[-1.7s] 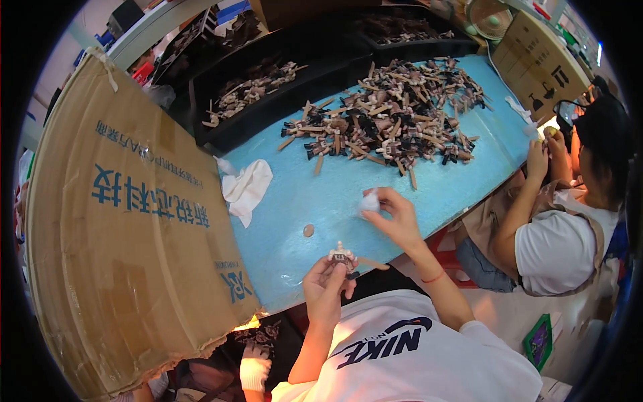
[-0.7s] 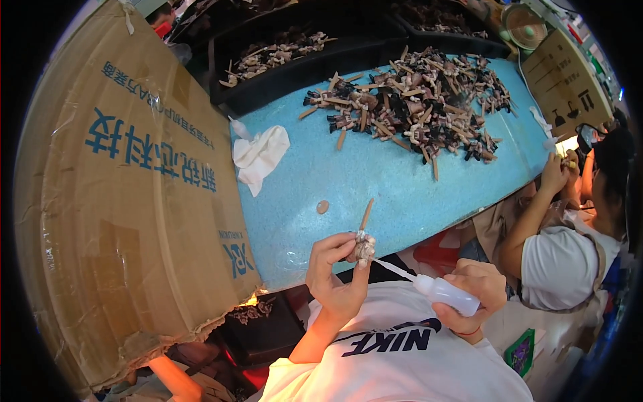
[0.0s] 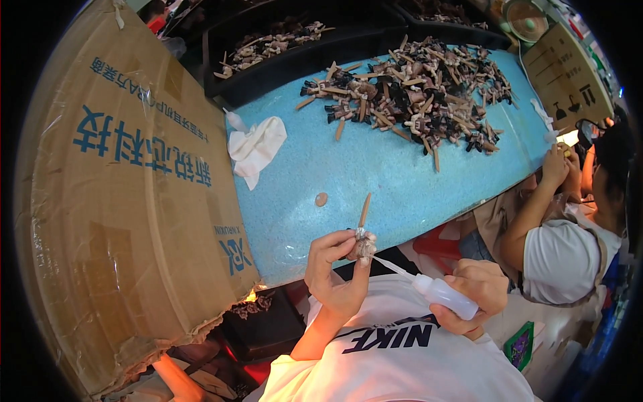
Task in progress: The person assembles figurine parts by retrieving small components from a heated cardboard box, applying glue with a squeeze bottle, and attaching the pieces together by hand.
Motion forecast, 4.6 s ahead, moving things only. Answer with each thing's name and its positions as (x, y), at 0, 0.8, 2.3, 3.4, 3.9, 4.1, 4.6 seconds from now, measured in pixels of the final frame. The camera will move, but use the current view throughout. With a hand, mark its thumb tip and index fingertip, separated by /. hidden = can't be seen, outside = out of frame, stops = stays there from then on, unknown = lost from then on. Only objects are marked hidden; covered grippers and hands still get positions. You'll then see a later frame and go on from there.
white glue squeeze bottle: (445, 296) (442, 300) (455, 292) (447, 295) (451, 287) (450, 293) (489, 208)
figurine body with tan sword: (364, 246) (363, 249) (366, 253) (371, 250) (367, 251) (368, 252) (328, 244)
left hand: (364, 251)/(352, 243) (366, 251)/(354, 245) (373, 257)/(358, 253) (382, 258)/(365, 249) (372, 257)/(361, 252) (375, 258)/(362, 253) (337, 249)/(326, 243)
right hand: (425, 306)/(447, 285) (422, 311)/(444, 288) (438, 307)/(455, 283) (427, 304)/(446, 285) (437, 300)/(452, 281) (434, 306)/(451, 285) (482, 224)/(477, 203)

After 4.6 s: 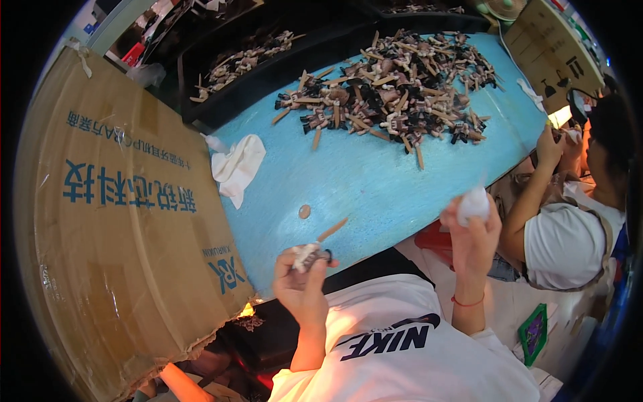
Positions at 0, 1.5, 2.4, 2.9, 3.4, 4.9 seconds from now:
white glue squeeze bottle: (473, 205) (387, 166) stops
figurine body with tan sword: (311, 256) hidden (349, 252) (349, 251) (353, 250) (359, 257)
small round tan piece: (304, 211) hidden (361, 262) (353, 260) (355, 260) (362, 266)
left hand: (321, 261)/(310, 256) (294, 246)/(284, 237) (347, 252)/(332, 248) (341, 251)/(333, 250) (342, 262)/(341, 244) (360, 276)/(356, 248)
right hand: (469, 223)/(463, 199) (352, 205)/(345, 201) (373, 257)/(367, 242) (365, 255)/(366, 242) (374, 254)/(375, 246) (373, 270)/(360, 207)

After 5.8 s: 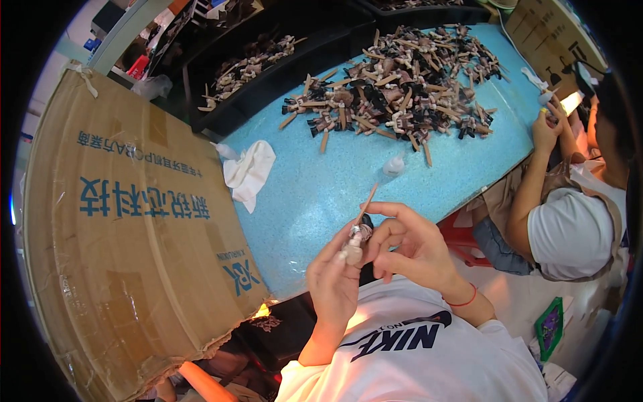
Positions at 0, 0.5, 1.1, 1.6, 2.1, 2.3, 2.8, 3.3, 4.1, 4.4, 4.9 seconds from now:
figurine body with tan sword: (356, 242) (363, 249) (364, 258) (365, 260) (374, 266) (376, 265) (375, 259) (363, 248) (374, 235) (380, 235) (389, 230)
left hand: (344, 257)/(353, 225) (332, 256)/(360, 234) (329, 260)/(358, 250) (371, 283)/(366, 239) (394, 283)/(369, 244) (391, 281)/(369, 244) (382, 270)/(371, 239) (375, 261)/(363, 234) (384, 249)/(376, 220) (382, 251)/(378, 221) (389, 247)/(374, 217)
right hand: (375, 263)/(366, 213) (379, 262)/(378, 239) (378, 272)/(376, 248) (390, 271)/(397, 225) (385, 282)/(387, 205) (385, 279)/(390, 196) (389, 263)/(398, 180) (372, 256)/(381, 178) (375, 243)/(394, 171) (391, 247)/(407, 173) (389, 241)/(411, 166)

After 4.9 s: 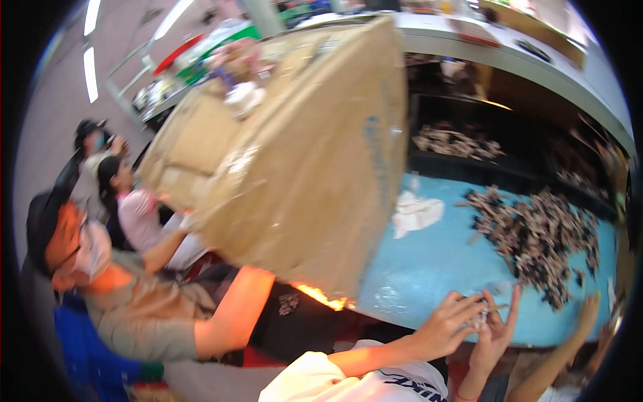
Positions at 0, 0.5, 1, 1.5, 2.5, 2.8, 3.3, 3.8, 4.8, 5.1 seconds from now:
figurine body with tan sword: (480, 317) (472, 308) (476, 315) (471, 304) (468, 290) (472, 261) hidden hidden hidden hidden
left hand: (470, 328)/(482, 302) (470, 323)/(479, 295) (472, 329)/(481, 301) (454, 294)/(478, 296) (447, 269)/(475, 280) (450, 241)/(475, 248) (479, 180)/(479, 179) (415, 335)/(423, 326) (333, 224)/(326, 233) (332, 201)/(330, 199)
right hand: (480, 321)/(515, 290) (478, 311)/(509, 276) (481, 316)/(512, 283) (490, 327)/(530, 291) (480, 323)/(505, 292) (480, 324)/(500, 294) (478, 328)/(494, 302) (469, 322)/(478, 299) (439, 326)/(434, 316) (434, 325)/(430, 316)

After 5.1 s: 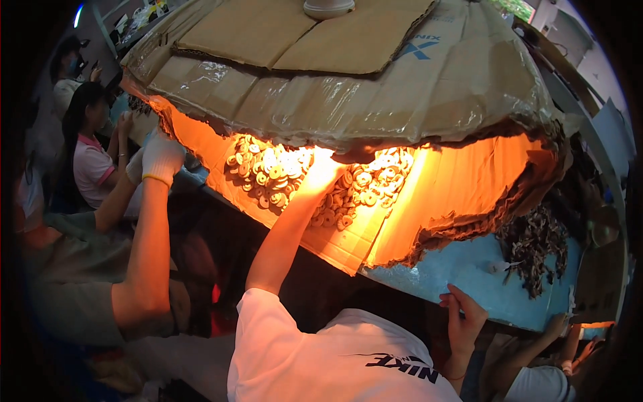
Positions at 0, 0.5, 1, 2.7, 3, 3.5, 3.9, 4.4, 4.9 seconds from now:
white glue squeeze bottle: (494, 266) (494, 266) (494, 266) (494, 266) (494, 266) (513, 309) (507, 332) stops
second figurine body with tan sword: hidden hidden hidden (480, 304) (459, 290) (457, 283) (461, 284) stops
second small round tan piece: hidden hidden (363, 283) (451, 255) stops
left hand: (344, 153)/(341, 151) (350, 143)/(347, 141) (352, 285)/(361, 279) (479, 303)/(479, 298) (457, 290)/(459, 288) (455, 290)/(460, 275) (455, 288)/(466, 274) stops
right hand: (454, 298)/(451, 288) (453, 300)/(449, 291) (446, 302)/(447, 292) (495, 321)/(499, 315) (491, 281)/(502, 272) (504, 313)/(511, 305) (490, 338)/(506, 327) stops

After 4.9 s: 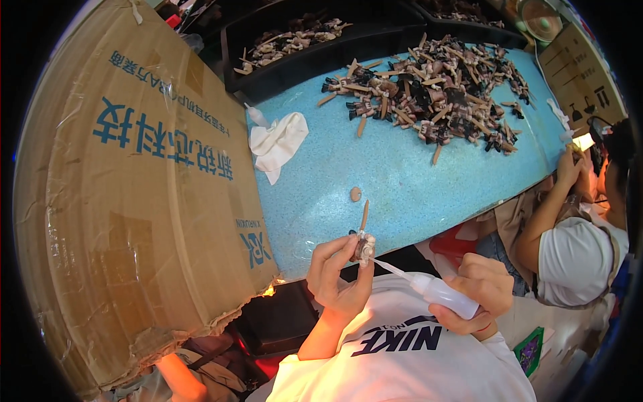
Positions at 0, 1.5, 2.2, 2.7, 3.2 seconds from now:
left hand: (364, 252)/(355, 239) (374, 257)/(360, 245) (376, 257)/(361, 244) (374, 261)/(359, 248) (374, 262)/(358, 251)

